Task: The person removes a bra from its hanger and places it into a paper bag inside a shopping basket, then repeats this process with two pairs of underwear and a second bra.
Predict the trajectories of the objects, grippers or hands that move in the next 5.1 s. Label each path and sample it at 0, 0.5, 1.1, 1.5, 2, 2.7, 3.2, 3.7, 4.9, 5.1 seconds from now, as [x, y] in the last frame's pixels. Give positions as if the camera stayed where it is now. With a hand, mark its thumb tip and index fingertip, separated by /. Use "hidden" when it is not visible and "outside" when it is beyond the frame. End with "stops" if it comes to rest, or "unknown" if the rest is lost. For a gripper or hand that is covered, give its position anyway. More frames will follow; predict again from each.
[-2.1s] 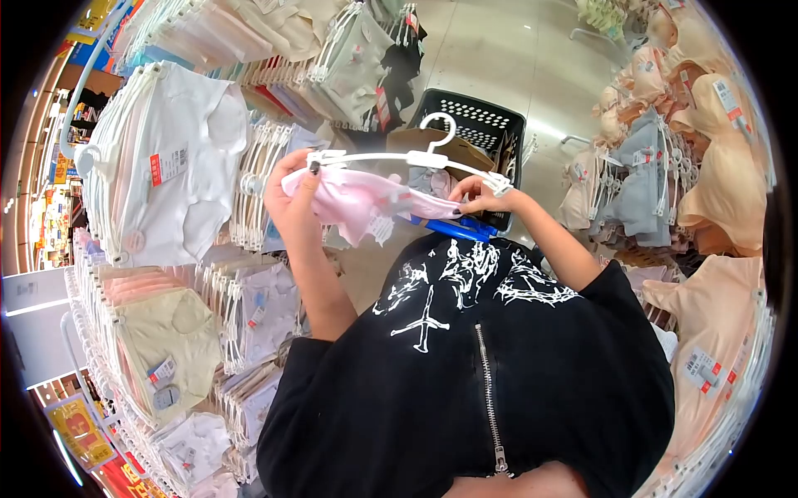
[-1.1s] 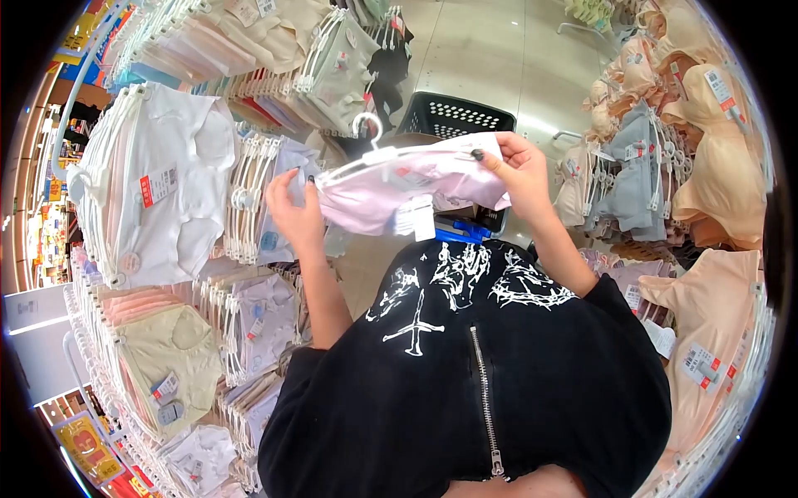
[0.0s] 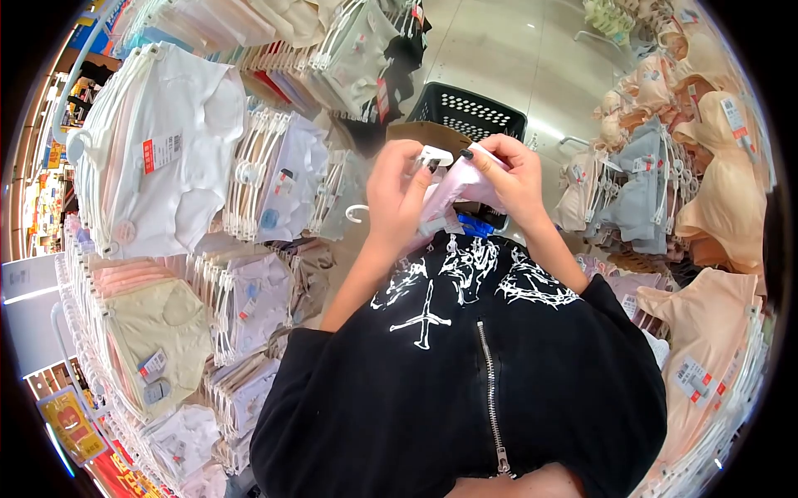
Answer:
pink bra: [464, 187] [463, 184] [477, 187] [488, 178] [451, 181] [363, 157] [391, 179] [403, 177] [431, 183] [411, 166]
white plastic clip hanger: [387, 209] [385, 208] [387, 211] [387, 209] [436, 133] [416, 138] [459, 131] [463, 149] [476, 140] [453, 124]
left hand: [426, 169]/[422, 154] [436, 163]/[434, 152] [454, 166]/[454, 165] [456, 166]/[452, 163] [332, 141]/[341, 137] [323, 122]/[328, 115] [370, 129]/[375, 119] [376, 127]/[386, 117] [405, 139]/[403, 130] [330, 115]/[337, 115]

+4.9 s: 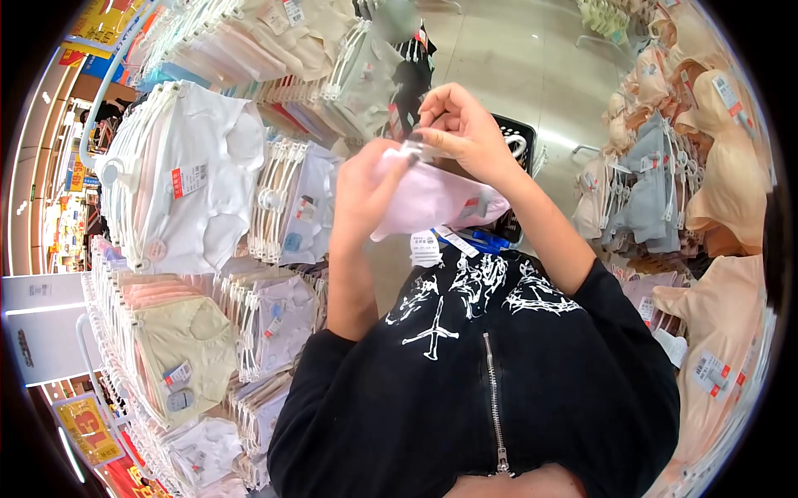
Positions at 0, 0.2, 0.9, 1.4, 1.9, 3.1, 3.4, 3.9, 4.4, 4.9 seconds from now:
pink bra: [430, 199] [413, 185] [454, 162] [495, 167] [528, 177] [496, 294] [503, 291] [472, 336] [464, 331] [449, 340]
white plastic clip hanger: [468, 156] [447, 144] [418, 107] [472, 111] [557, 160] [527, 305] [521, 316] [489, 324] [477, 315] [474, 324]
dark shopping basket with blue handle: [505, 162] [505, 162] [505, 162] [505, 162] [505, 162] [505, 162] [505, 162] [458, 164] [470, 195] [471, 203]
left hand: [404, 161]/[401, 153] [337, 144]/[344, 143] [333, 158]/[344, 152] [386, 140]/[394, 136] [491, 118]/[490, 113] [475, 273]/[480, 270] [455, 260]/[465, 261] [450, 251]/[465, 236] stops
right hand: [422, 132]/[427, 109] [475, 101]/[482, 86] [539, 130]/[525, 132] [567, 152]/[561, 150] [588, 184]/[584, 180] [512, 336]/[512, 342] [501, 337]/[497, 344] [473, 336]/[472, 343] [458, 328]/[460, 335] [456, 337]/[459, 340]

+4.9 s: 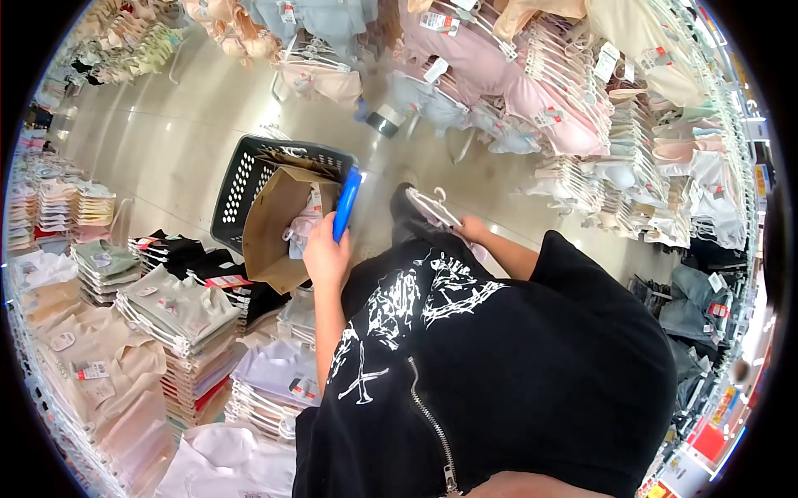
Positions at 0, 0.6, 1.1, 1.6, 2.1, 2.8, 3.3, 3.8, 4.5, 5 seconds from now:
pink bra: [455, 237] [500, 196] [504, 173] [508, 161] [509, 163] [505, 160] [506, 150] [490, 132] stops
white plastic clip hanger: [439, 209] [504, 168] [511, 150] [512, 144] [512, 143] [507, 141] [503, 130] [503, 122] hidden hidden
dark shopping basket with blue handle: [281, 202] [282, 196] [289, 196] [292, 206] [307, 205] [307, 206] [305, 206] [305, 202] [314, 214] [314, 214]
left hand: [345, 231]/[334, 214] [348, 231]/[338, 215] [347, 229]/[336, 223] [360, 232]/[350, 228] [383, 236]/[374, 235] [384, 235]/[377, 234] [384, 236]/[376, 234] [384, 236]/[376, 236] [403, 243]/[398, 242] [362, 253]/[358, 255]
right hand: [452, 229]/[456, 226] [518, 189]/[512, 184] [533, 167]/[525, 162] [530, 156]/[525, 151] [534, 155]/[529, 150] [525, 149]/[520, 143] [521, 145]/[519, 144] [516, 143]/[524, 138] [494, 194]/[491, 196] [448, 198]/[446, 199]

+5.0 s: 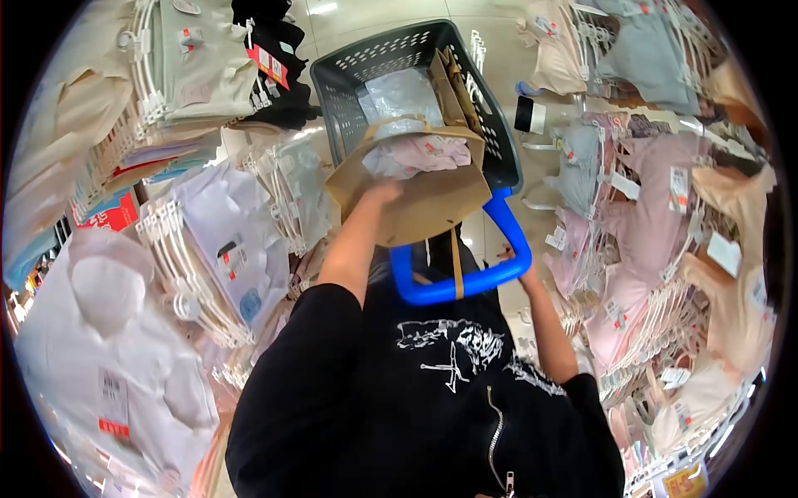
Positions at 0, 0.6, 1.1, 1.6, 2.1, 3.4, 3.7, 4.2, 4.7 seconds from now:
pale blue bra: [387, 162] [421, 158] [441, 245] [503, 232] [496, 210] [500, 223] [510, 272] [562, 432] [655, 309]
white plastic clip hanger: hidden hidden hidden hidden [471, 100] [533, 107] [560, 150] [569, 192] [753, 159]
left hand: [401, 187]/[395, 182] [415, 185]/[422, 172] [439, 320]/[456, 309] [498, 327]/[514, 305] [469, 298]/[478, 274] [467, 312]/[480, 292] [487, 328]/[496, 297] [413, 494]/[392, 488] [403, 295]/[390, 269]
right hand: [508, 251]/[504, 247] [484, 267]/[480, 261] [530, 240]/[524, 235] [516, 133]/[510, 129] [486, 109]/[487, 104] [531, 117]/[528, 120] [553, 177]/[556, 181] [559, 234]/[545, 185] [636, 337]/[697, 263]

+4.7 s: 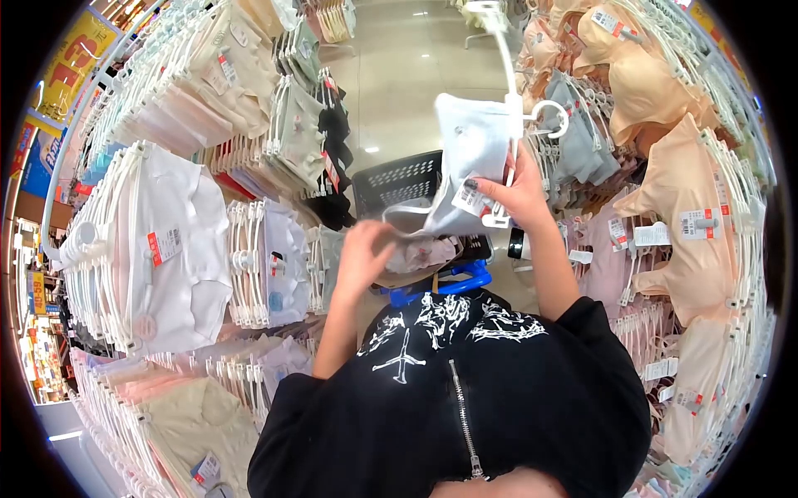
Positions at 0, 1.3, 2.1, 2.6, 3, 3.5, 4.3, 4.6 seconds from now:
pale blue bra: [468, 162] [438, 249] [425, 251] [422, 250] [419, 252] [419, 257] [427, 256] [431, 257]
white plastic clip hanger: [515, 115] [489, 217] [437, 195] [460, 215] [453, 214] [438, 217] [442, 214] [431, 203]
left hand: [392, 243]/[388, 223] [418, 233]/[423, 218] [404, 206]/[418, 193] [404, 217]/[424, 204] [406, 220]/[421, 212] [409, 220]/[419, 213] [427, 219]/[431, 210] [428, 218]/[418, 204]
right hand: [475, 182]/[487, 151] [486, 214]/[471, 213] [450, 213]/[453, 191] [469, 215]/[468, 199] [466, 217]/[465, 204] [452, 221]/[452, 210] [457, 217]/[453, 210] [455, 202]/[439, 196]

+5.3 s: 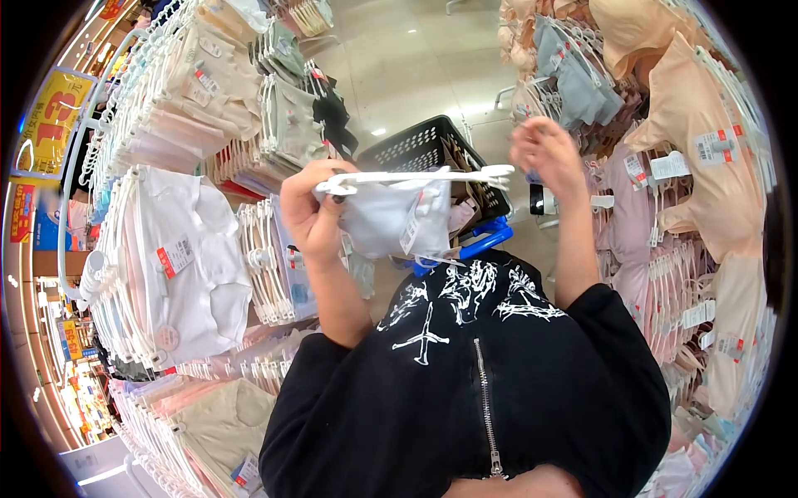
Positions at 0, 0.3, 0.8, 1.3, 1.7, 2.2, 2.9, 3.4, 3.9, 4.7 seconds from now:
pale blue bra: [393, 218] [390, 224] [387, 187] [433, 178] [465, 207] [463, 184] [447, 187] [444, 201] [407, 198] [377, 210]
white plastic clip hanger: [424, 177] [430, 191] [378, 141] [386, 154] [387, 212] [385, 225] [403, 197] [395, 208] [338, 220] [318, 217]
left hand: [341, 191]/[328, 175] [330, 197]/[317, 180] [273, 179]/[271, 176] [323, 169]/[305, 156] [451, 185]/[448, 162] [435, 183]/[434, 164] [423, 173]/[424, 166] [428, 174]/[429, 168] [360, 163]/[368, 169] [299, 175]/[313, 173]
right hand: [545, 136]/[524, 127] [438, 200]/[424, 184] [489, 152]/[478, 138] [477, 155]/[476, 145] [461, 167]/[457, 167] [472, 158]/[467, 155] [463, 171]/[456, 160] [459, 176]/[444, 161] [473, 208]/[464, 189] [487, 210]/[489, 200]

